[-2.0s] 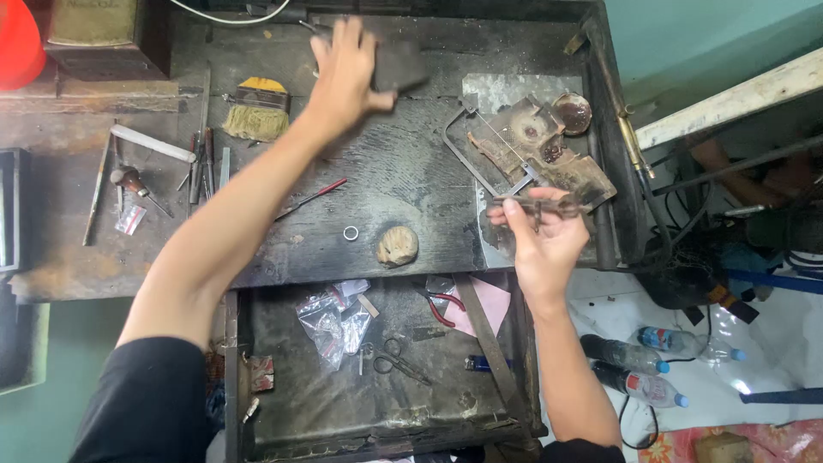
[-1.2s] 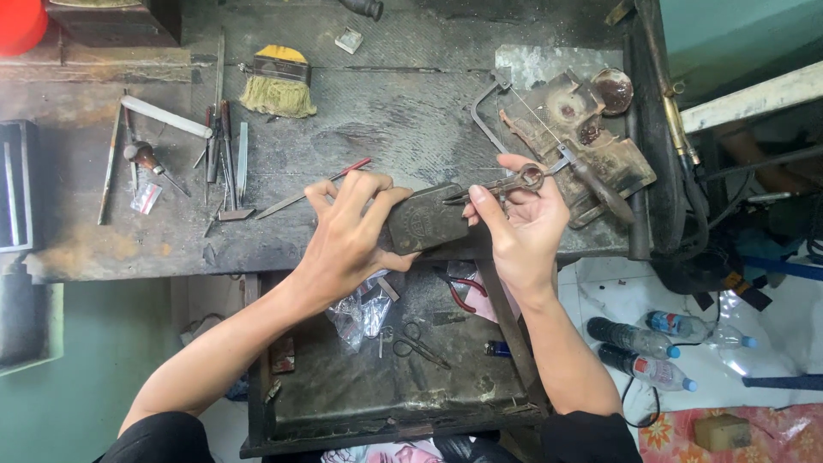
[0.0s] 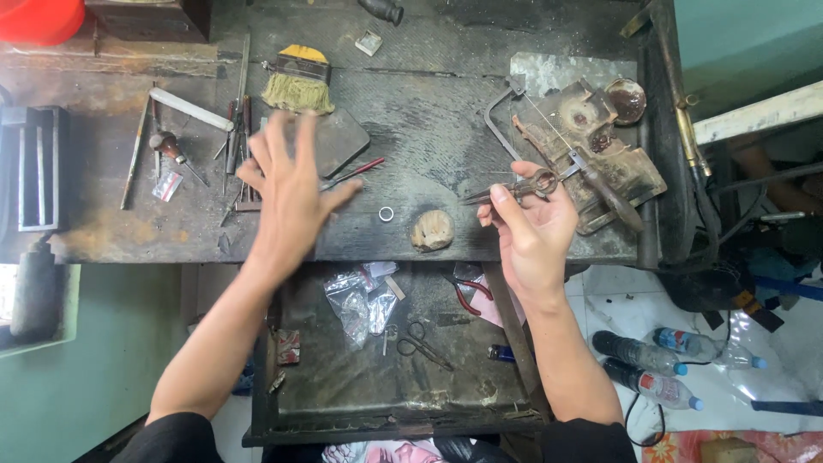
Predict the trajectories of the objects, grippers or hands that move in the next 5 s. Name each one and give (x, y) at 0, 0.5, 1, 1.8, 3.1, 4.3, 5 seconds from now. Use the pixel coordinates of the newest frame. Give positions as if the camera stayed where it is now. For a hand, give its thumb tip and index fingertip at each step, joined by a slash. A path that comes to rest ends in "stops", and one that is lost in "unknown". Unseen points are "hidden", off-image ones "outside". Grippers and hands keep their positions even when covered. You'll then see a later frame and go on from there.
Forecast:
metal spring dividers: (519, 188) (474, 209) (464, 218) (505, 194) (495, 195) (482, 194) (482, 200)
silver ring: (386, 213) (386, 213) (386, 213) (386, 213) (440, 202) stops
left hand: (355, 185)/(315, 114) (470, 238)/(474, 225) (471, 248)/(472, 229) (386, 231)/(394, 197) (439, 215)/(442, 193) (439, 210)/(440, 209) (439, 209)/(439, 209)
right hand: (495, 192)/(514, 169) (474, 218)/(457, 206) (471, 222)/(448, 212) (470, 195)/(478, 195) (467, 197)/(489, 174) (464, 195)/(474, 186) (465, 200)/(472, 192)

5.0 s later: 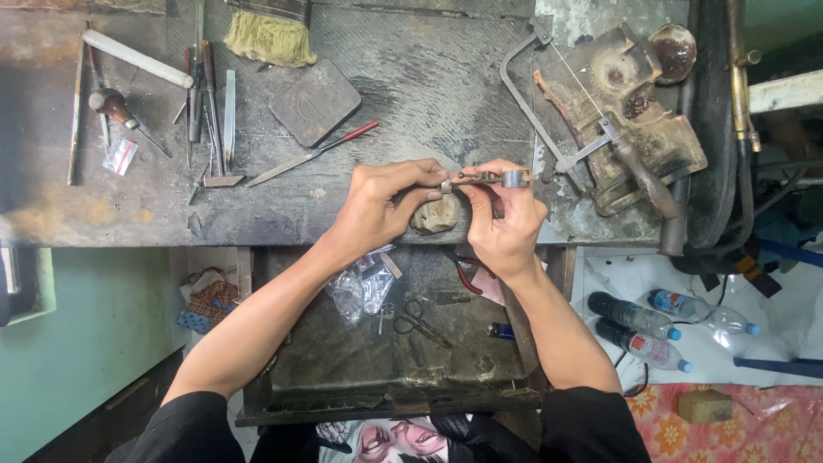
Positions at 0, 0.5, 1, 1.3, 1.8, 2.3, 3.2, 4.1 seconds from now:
left hand: (442, 187)/(442, 187) (441, 190)/(443, 185) (445, 191)/(435, 179) (444, 195)/(432, 158) (441, 190)/(440, 173) (442, 190)/(441, 180) (441, 189)/(445, 166) (435, 191)/(436, 180)

